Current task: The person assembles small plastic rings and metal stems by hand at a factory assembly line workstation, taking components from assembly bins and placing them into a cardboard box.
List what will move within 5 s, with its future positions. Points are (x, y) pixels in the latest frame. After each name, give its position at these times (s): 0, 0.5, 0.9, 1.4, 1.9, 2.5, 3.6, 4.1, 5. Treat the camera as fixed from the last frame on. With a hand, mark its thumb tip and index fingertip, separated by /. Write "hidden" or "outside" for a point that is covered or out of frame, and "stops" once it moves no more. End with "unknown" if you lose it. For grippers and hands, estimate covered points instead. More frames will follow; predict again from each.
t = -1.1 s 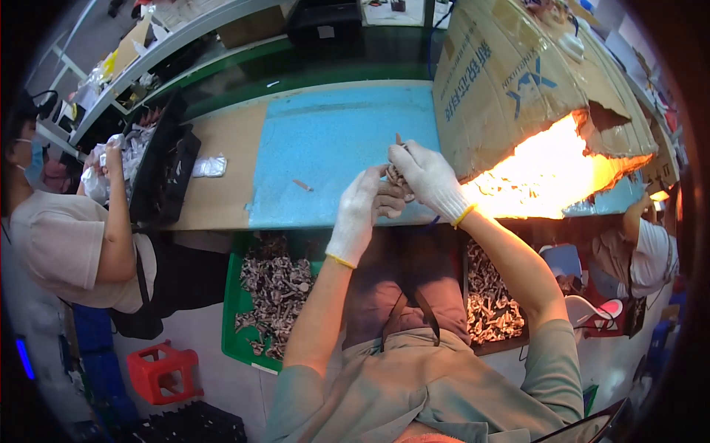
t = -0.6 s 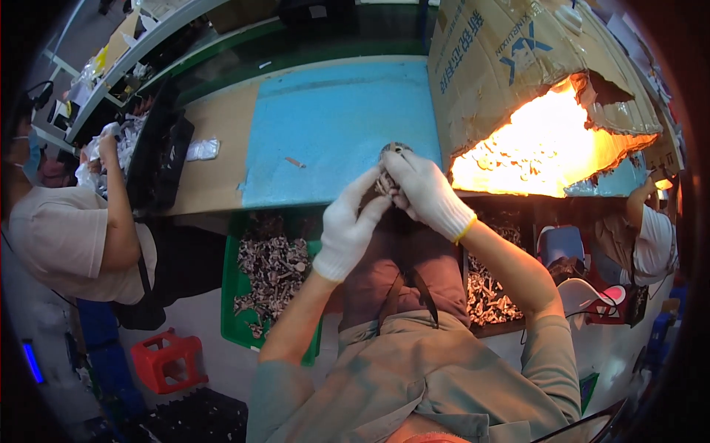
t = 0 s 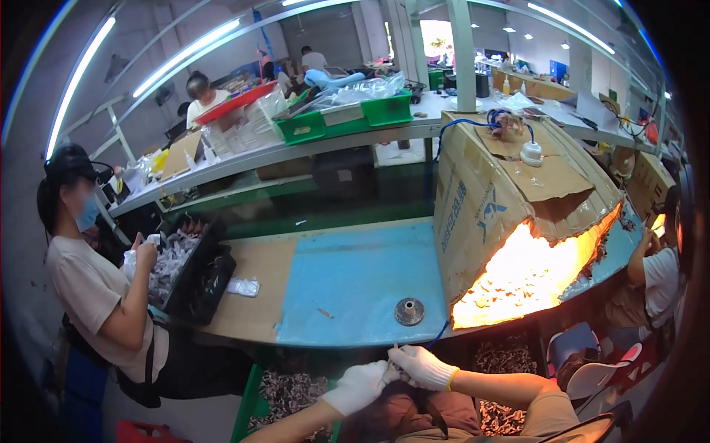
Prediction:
brown stem piece with ring: (395, 369) (394, 342) hidden hidden hidden hidden hidden hidden hidden
brown stem piece: hidden hidden hidden hidden hidden hidden hidden (512, 376) (411, 294)
left hand: (396, 373)/(388, 370) (394, 352)/(387, 332) (359, 383)/(356, 374) (318, 390)/(309, 377) (397, 309)/(390, 298) (402, 316)/(396, 296) (400, 306)/(391, 293) (400, 302)/(393, 292) (412, 310)/(411, 299)
right hand: (391, 351)/(394, 363) (388, 317)/(391, 325) (363, 376)/(365, 375) (481, 301)/(477, 296) (493, 257)/(494, 252) (417, 311)/(419, 308) (495, 378)/(508, 377) (513, 378)/(513, 376) (407, 300)/(421, 292)

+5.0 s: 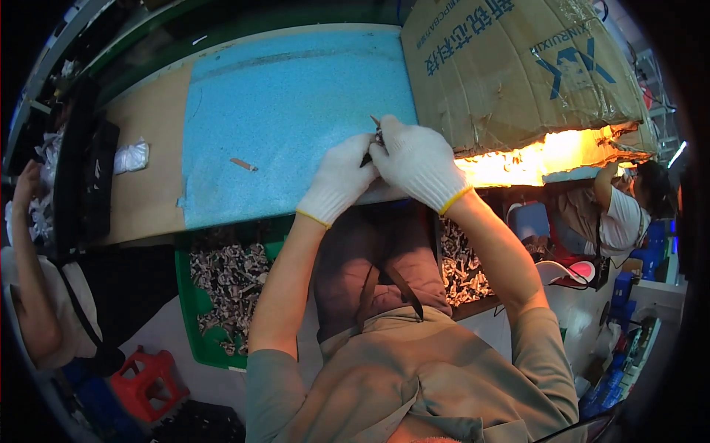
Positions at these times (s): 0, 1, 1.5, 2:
brown stem piece: (377, 135) (372, 135) (316, 246) hidden
left hand: (379, 160)/(375, 141) (356, 127)/(357, 122) (307, 264)/(299, 246) (272, 251)/(260, 236)
right hand: (375, 145)/(393, 134) (371, 149)/(386, 140) (310, 232)/(309, 251) (471, 118)/(482, 107)

